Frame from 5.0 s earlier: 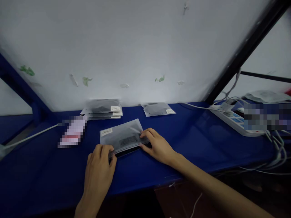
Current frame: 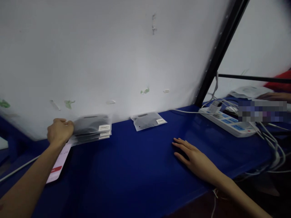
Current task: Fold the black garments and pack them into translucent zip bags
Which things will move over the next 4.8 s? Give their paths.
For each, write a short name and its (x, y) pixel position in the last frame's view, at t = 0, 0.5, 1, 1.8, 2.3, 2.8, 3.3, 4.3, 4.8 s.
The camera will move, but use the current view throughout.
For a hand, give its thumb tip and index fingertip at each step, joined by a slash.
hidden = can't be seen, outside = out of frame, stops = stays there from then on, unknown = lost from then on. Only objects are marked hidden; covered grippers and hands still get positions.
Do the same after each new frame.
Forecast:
translucent zip bag with label: (148, 121) (148, 121) (148, 121) (148, 121) (147, 121) (136, 157) (132, 171) (132, 170) (131, 173)
black garment: hidden hidden hidden hidden (146, 122) (136, 158) (133, 172) (133, 172) (132, 175)
left hand: (73, 118)/(73, 117) (97, 125)/(94, 122) (127, 159)/(125, 146) (129, 163)/(126, 149) (128, 163)/(126, 150) (127, 162)/(128, 147) (130, 167)/(130, 151) (133, 169)/(134, 152) (133, 170)/(134, 153)
right hand: (175, 155)/(171, 144) (175, 154)/(172, 144) (176, 154)/(172, 144) (174, 152)/(172, 145) (153, 122)/(152, 119) (136, 174)/(133, 158) (142, 157)/(140, 155) (142, 149)/(146, 153) (157, 185)/(158, 189)

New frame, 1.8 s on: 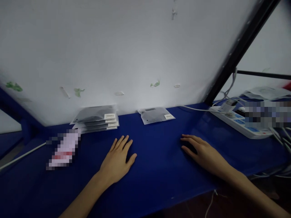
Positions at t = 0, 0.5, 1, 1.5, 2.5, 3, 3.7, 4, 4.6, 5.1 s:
translucent zip bag with label: (156, 115) (154, 115) (144, 148) (140, 161) (139, 161) (139, 163) (138, 163) (138, 165) stops
black garment: hidden (153, 115) (145, 149) (142, 162) (141, 162) (141, 165) (140, 168) stops
left hand: (136, 154)/(133, 141) (135, 154)/(133, 141) (135, 152)/(136, 139) (138, 158)/(137, 142) (140, 159)/(141, 144) (141, 160)/(141, 145) (136, 159)/(138, 147) (137, 160)/(138, 146) (140, 164)/(138, 146) (139, 163)/(138, 145)
right hand: (182, 147)/(179, 140) (160, 116)/(158, 113) (145, 164)/(141, 149) (150, 149)/(148, 147) (150, 141)/(152, 146) (165, 176)/(165, 180) (174, 150)/(177, 141) (174, 150)/(176, 141) (154, 152)/(150, 146) (143, 147)/(146, 142)

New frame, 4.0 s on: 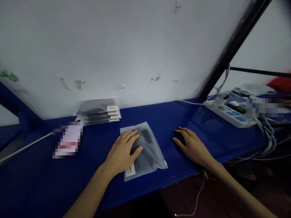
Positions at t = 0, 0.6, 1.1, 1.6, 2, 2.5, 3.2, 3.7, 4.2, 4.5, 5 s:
translucent zip bag with label: (142, 151) (143, 152) (143, 152) (144, 153) (142, 152) (113, 151) (107, 150) stops
black garment: (145, 152) (145, 152) (146, 152) (152, 150) (176, 134) (160, 131) (153, 132) (151, 129) (142, 129) (152, 124) (154, 127)
left hand: (141, 147)/(140, 136) (144, 150)/(141, 135) (143, 150)/(141, 134) (143, 147)/(139, 134) (137, 149)/(143, 137) (133, 142)/(134, 141) (128, 139)/(127, 140) (136, 143)/(138, 136) (137, 143)/(137, 134) (138, 144)/(137, 140) (135, 142)/(134, 138)
right hand: (174, 139)/(175, 131) (156, 140)/(152, 135) (146, 136)/(148, 132) (157, 139)/(161, 143) (182, 128)/(184, 125) (162, 133)/(163, 134) (138, 134)/(145, 129) (139, 131)/(142, 130) (145, 121)/(144, 122) (177, 109)/(175, 112) (184, 124)/(181, 121)

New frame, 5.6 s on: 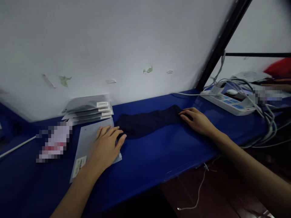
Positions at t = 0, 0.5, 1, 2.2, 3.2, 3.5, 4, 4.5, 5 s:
black garment: (148, 122) (148, 122) (148, 122) (151, 120) (154, 138) (152, 137) stops
left hand: (124, 136)/(124, 133) (128, 137)/(123, 132) (128, 137)/(122, 131) (121, 119)/(124, 116) (131, 174)/(129, 156) (130, 174)/(128, 157) stops
right hand: (181, 116)/(178, 115) (182, 116)/(181, 116) (181, 117)/(178, 116) (184, 104)/(183, 103) (205, 141)/(196, 134) (208, 140)/(195, 132) (208, 141)/(195, 133) stops

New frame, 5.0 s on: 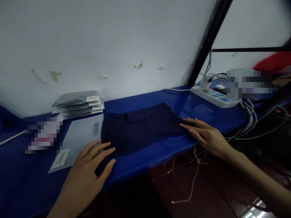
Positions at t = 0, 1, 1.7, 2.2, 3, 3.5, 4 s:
left hand: (114, 161)/(115, 149) (128, 118)/(132, 118) (124, 114)/(125, 111) (126, 114)/(124, 110) (126, 116)/(124, 111) (124, 115)/(125, 111) (121, 107)/(122, 106)
right hand: (189, 132)/(180, 125) (165, 112)/(162, 111) (155, 106)/(155, 101) (156, 107)/(155, 102) (156, 107)/(155, 102) (157, 104)/(156, 101) (157, 98)/(156, 98)

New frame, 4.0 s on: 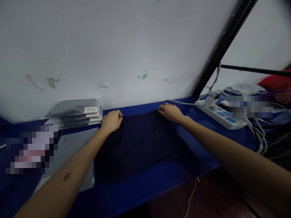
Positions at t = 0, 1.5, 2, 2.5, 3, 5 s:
black garment: (142, 144) (143, 146) (140, 147) (143, 150) (142, 140) (157, 145)
left hand: (121, 118)/(122, 117) (125, 149)/(127, 137) (110, 178)/(112, 166) (103, 182)/(104, 179) (99, 136)/(99, 139) (156, 175)/(150, 160)
right hand: (160, 111)/(159, 110) (173, 138)/(167, 130) (186, 149)/(182, 144) (197, 158)/(192, 156) (186, 123)/(183, 122) (196, 138)/(188, 133)

